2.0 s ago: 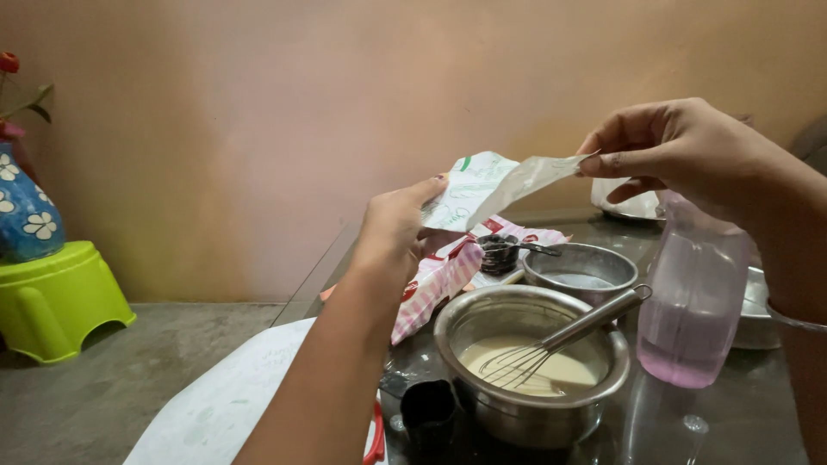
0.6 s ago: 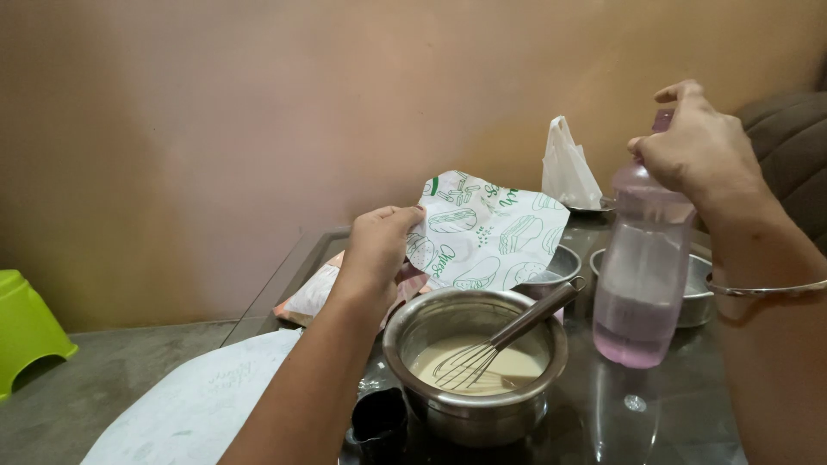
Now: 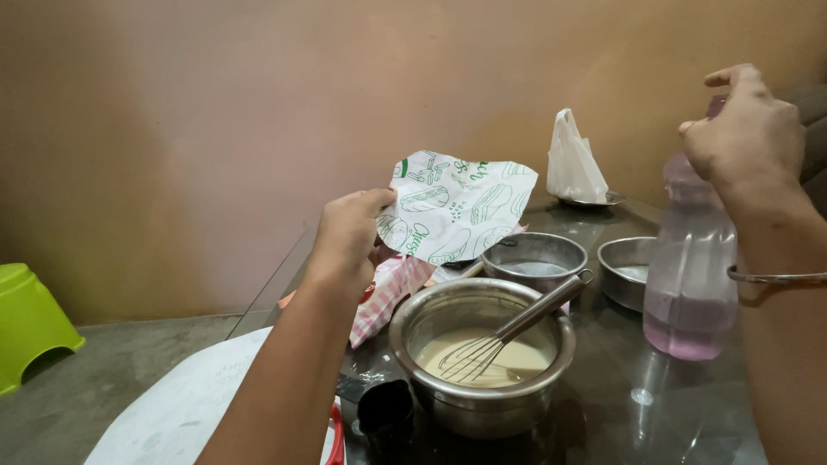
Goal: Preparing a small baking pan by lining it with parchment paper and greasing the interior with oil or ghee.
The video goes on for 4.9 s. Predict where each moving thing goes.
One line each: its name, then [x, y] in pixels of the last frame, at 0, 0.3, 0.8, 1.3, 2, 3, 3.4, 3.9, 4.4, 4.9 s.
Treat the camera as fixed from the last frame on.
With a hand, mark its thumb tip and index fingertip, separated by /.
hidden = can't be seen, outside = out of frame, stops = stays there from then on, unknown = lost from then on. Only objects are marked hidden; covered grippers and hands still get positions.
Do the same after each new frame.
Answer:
green-printed parchment paper liner: [457, 207] [466, 215] [480, 220] [457, 218] [453, 221] [411, 166] [403, 164] [430, 205] [442, 215] [438, 239]
pink plastic water bottle: [694, 245] [691, 244] [705, 204] stops
round metal baking pan: [534, 262] [534, 262] [534, 262] [523, 267] [525, 263] [487, 175] [497, 185] [456, 239] [446, 217] [438, 237]
left hand: [388, 190]/[400, 194] [398, 193]/[408, 200] [409, 197]/[417, 204] [392, 196]/[401, 202] [391, 202]/[397, 208] [342, 165]/[348, 168] [336, 169]/[340, 170] [371, 174]/[366, 179] [402, 203]/[391, 205] [410, 231]/[410, 231]
right hand: [689, 132]/[721, 87] [697, 140]/[703, 97] [535, 158]/[537, 134] [542, 252]/[520, 243] [548, 288]/[531, 268] [531, 187]/[511, 177] [539, 175]/[530, 158] [515, 220]/[497, 214] [521, 201]/[497, 202] [511, 216]/[490, 219]

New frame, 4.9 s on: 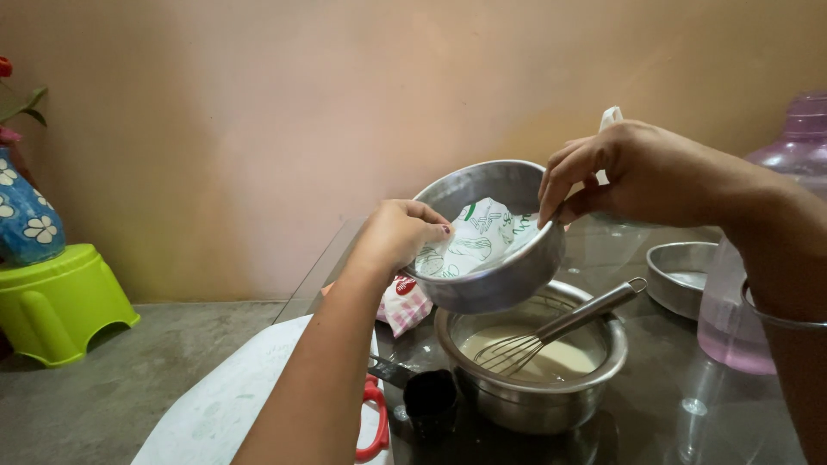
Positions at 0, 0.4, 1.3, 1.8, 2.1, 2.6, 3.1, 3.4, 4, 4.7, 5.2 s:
green-printed parchment paper liner: [476, 240] [493, 261] [490, 268] [491, 259] [492, 262] [492, 256] [492, 253] [497, 235] [498, 249] [491, 251] [500, 249]
round metal baking pan: [486, 238] [494, 239] [512, 243] [504, 243] [509, 246] [522, 237] [528, 225] [507, 225] [519, 235] [528, 229] [525, 230]
left hand: [447, 232]/[447, 232] [441, 226]/[448, 225] [454, 227]/[464, 202] [441, 232]/[461, 201] [453, 246]/[470, 206] [460, 226]/[467, 188] [459, 239]/[467, 181] [454, 240]/[455, 184] [457, 249]/[466, 192] [463, 242]/[469, 188] [458, 238]/[469, 190]
right hand: [557, 220]/[535, 222] [544, 224]/[525, 223] [518, 317]/[466, 232] [545, 286]/[485, 248] [526, 294]/[482, 233] [518, 310]/[464, 237] [502, 299]/[471, 235] [498, 272]/[458, 194] [536, 302]/[472, 233] [495, 304]/[469, 244] [521, 304]/[484, 238]

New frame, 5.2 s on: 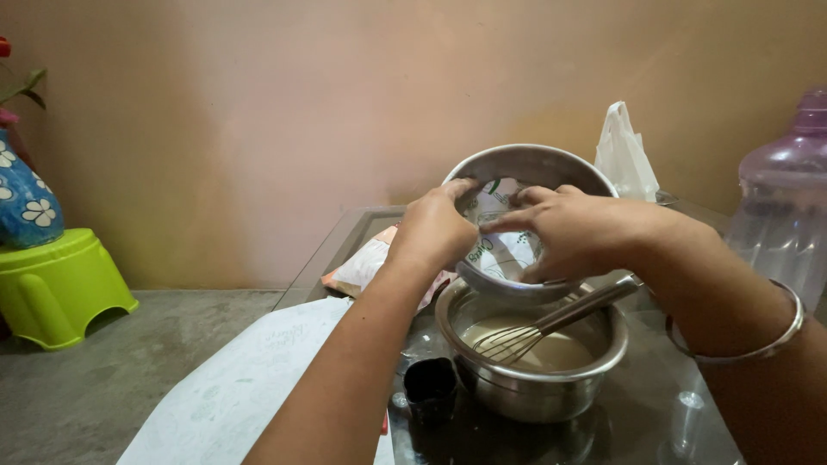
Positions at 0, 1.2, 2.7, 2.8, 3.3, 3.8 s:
green-printed parchment paper liner: [504, 240] [476, 234] [452, 220] [448, 221] [456, 222] [490, 240]
round metal baking pan: [530, 221] [473, 224] [453, 211] [448, 212] [456, 214] [495, 231]
steel mixing bowl of batter: [531, 350] [531, 350] [527, 337] [529, 328] [528, 299] [544, 298]
steel wire whisk: [549, 323] [549, 323] [495, 325] [502, 316] [518, 284] hidden
left hand: [462, 228]/[474, 180] [413, 230]/[423, 189] [398, 218]/[403, 179] [395, 217]/[398, 179] [398, 220]/[403, 179] [430, 249]/[448, 194]
right hand: [524, 295]/[487, 228] [549, 293]/[558, 267] [527, 361]/[514, 293] [535, 349]/[515, 287] [548, 308]/[550, 277] [573, 287]/[576, 275]

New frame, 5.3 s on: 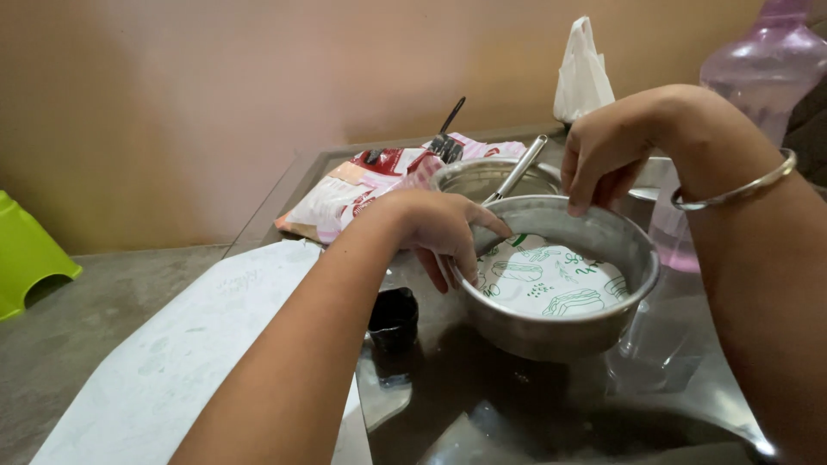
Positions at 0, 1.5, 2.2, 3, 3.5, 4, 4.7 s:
green-printed parchment paper liner: [549, 278] [549, 303] stops
round metal baking pan: [553, 275] [559, 306] [545, 317] stops
lidded steel oil dispenser: hidden hidden hidden outside outside outside [609, 163]
left hand: [467, 282]/[508, 237] [486, 259]/[493, 258] [588, 136]/[572, 90] outside outside outside [658, 182]/[552, 71]
right hand: [577, 209]/[576, 201] [540, 149]/[560, 149] [596, 133]/[583, 87] outside outside outside [620, 58]/[603, 56]

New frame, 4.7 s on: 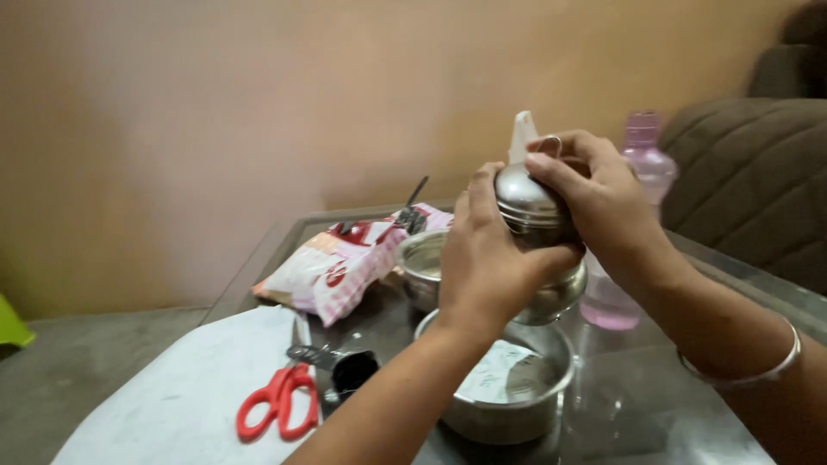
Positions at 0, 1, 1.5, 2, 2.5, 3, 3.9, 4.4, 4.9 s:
green-printed parchment paper liner: [504, 372] [504, 372] [504, 372] [508, 360] [453, 262] [403, 245] [416, 251] stops
lidded steel oil dispenser: [540, 235] [530, 230] [546, 211] [543, 215] [535, 217] [528, 218] [523, 226] stops
left hand: [573, 252]/[493, 165] [535, 218]/[471, 175] [490, 304]/[471, 290] [501, 373]/[480, 341] [456, 253]/[449, 255] [402, 210]/[434, 212] [416, 217]/[438, 213] stops
right hand: [541, 159]/[531, 152] [523, 275]/[549, 149] [532, 258]/[565, 143] [528, 259]/[559, 144] [523, 268]/[542, 152] [523, 280]/[527, 167] [515, 290]/[519, 178] [523, 289]/[519, 182] [522, 292]/[516, 185]

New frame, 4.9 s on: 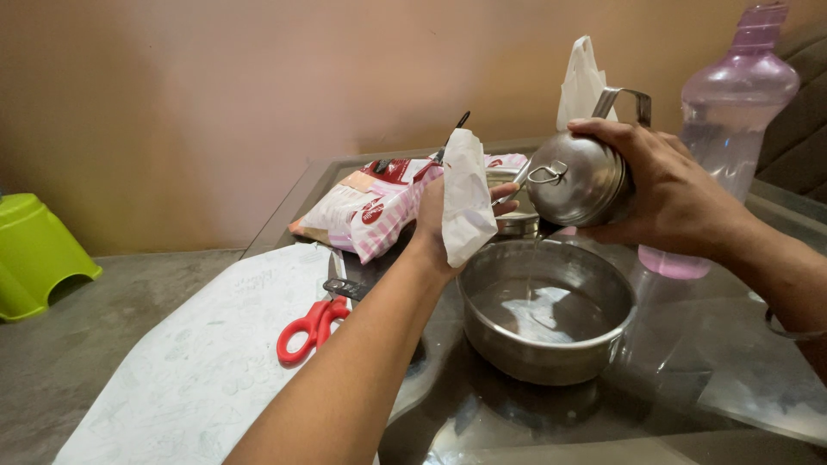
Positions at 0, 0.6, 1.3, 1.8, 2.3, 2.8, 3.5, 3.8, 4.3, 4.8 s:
green-printed parchment paper liner: [467, 196] [467, 196] [530, 209] [546, 197] [697, 133] outside outside outside outside [809, 184]
lidded steel oil dispenser: [579, 178] [586, 169] [619, 158] [635, 158] [800, 148] outside outside outside outside outside
left hand: [463, 163]/[484, 168] [460, 164]/[484, 171] [507, 195]/[501, 202] [523, 195]/[497, 185] [665, 121]/[681, 113] outside outside outside outside [728, 162]/[720, 168]
right hand: [575, 247]/[577, 127] [578, 241]/[584, 112] [596, 198]/[649, 69] [617, 184]/[669, 58] [767, 188]/outside outside outside outside outside outside

